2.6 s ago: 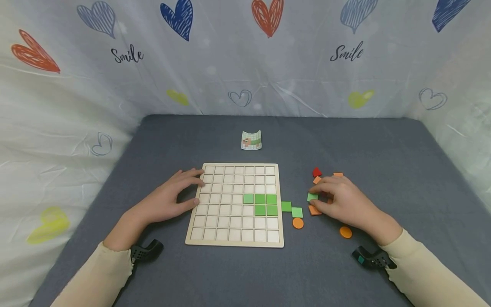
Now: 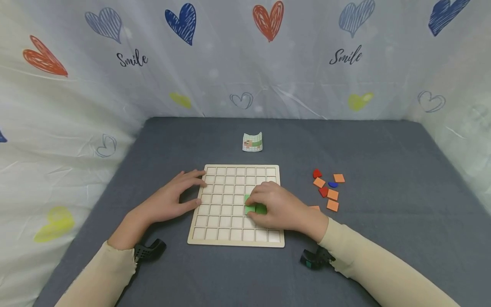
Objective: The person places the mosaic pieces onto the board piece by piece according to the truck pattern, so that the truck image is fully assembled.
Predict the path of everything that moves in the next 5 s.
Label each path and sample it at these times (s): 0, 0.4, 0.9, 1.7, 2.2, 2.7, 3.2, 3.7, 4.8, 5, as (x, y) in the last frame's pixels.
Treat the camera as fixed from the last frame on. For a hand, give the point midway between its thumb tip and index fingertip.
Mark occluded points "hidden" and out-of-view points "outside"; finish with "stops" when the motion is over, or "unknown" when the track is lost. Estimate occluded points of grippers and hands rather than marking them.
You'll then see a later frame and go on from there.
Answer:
green square tile: (287, 206) (287, 206) (287, 206) (287, 206) (287, 206) (287, 206) (288, 206) (288, 205) (273, 201) (264, 201)
right hand: (246, 213) (245, 213) (245, 213) (260, 205) (282, 205) (284, 207) (284, 209) (285, 208) (269, 203) (261, 204)

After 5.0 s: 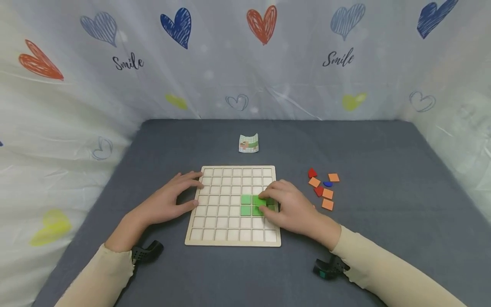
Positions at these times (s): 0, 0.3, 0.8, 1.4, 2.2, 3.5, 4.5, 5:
green square tile: (260, 201) (248, 203) (234, 201) stops
right hand: (257, 205) (244, 205) (231, 203) (230, 202) (231, 201) (276, 199) (294, 212) (293, 210)

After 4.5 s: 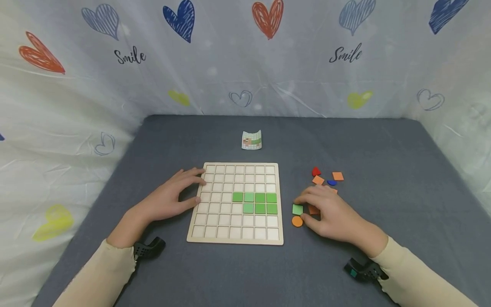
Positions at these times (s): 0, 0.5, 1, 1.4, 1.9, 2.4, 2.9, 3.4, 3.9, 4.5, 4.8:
light green square tile: (298, 210) (297, 208) (289, 202) (282, 203) (260, 203) (245, 207) (237, 207) stops
right hand: (297, 211) (296, 209) (289, 204) (280, 204) (259, 205) (244, 207) (236, 209) (236, 210) (237, 210) (245, 201) (256, 192)

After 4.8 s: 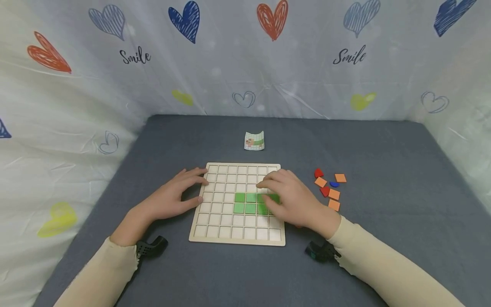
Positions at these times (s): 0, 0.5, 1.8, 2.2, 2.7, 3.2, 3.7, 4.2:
orange square tile: (341, 178) (341, 178) (341, 178) (340, 178) (339, 174) (324, 174) (286, 180) (241, 203)
right hand: (259, 193) (291, 177) (334, 178) (335, 179) (333, 176) (319, 175) (281, 183) (240, 206)

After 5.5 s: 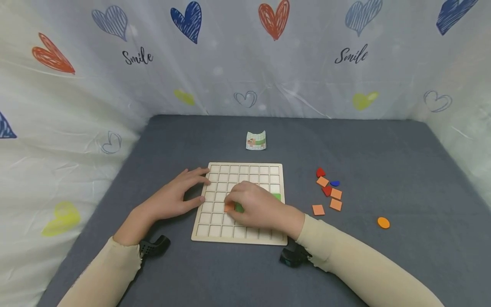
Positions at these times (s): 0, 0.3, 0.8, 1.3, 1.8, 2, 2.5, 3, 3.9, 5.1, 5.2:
orange square tile: (318, 210) (318, 210) (318, 210) (318, 210) (318, 210) (318, 210) (318, 210) (319, 210) (319, 205) (266, 193) (263, 193)
right hand: (226, 210) (226, 210) (229, 207) (246, 202) (280, 198) (293, 200) (311, 206) (313, 212) (314, 210) (261, 195) (258, 195)

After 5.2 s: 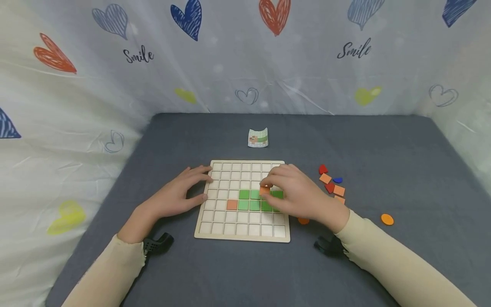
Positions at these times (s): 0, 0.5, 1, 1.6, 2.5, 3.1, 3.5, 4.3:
orange square tile: (265, 191) (246, 189) (230, 188) (233, 196) stops
right hand: (260, 193) (242, 192) (226, 191) (228, 198) (228, 198) (230, 200) (241, 191) (282, 183)

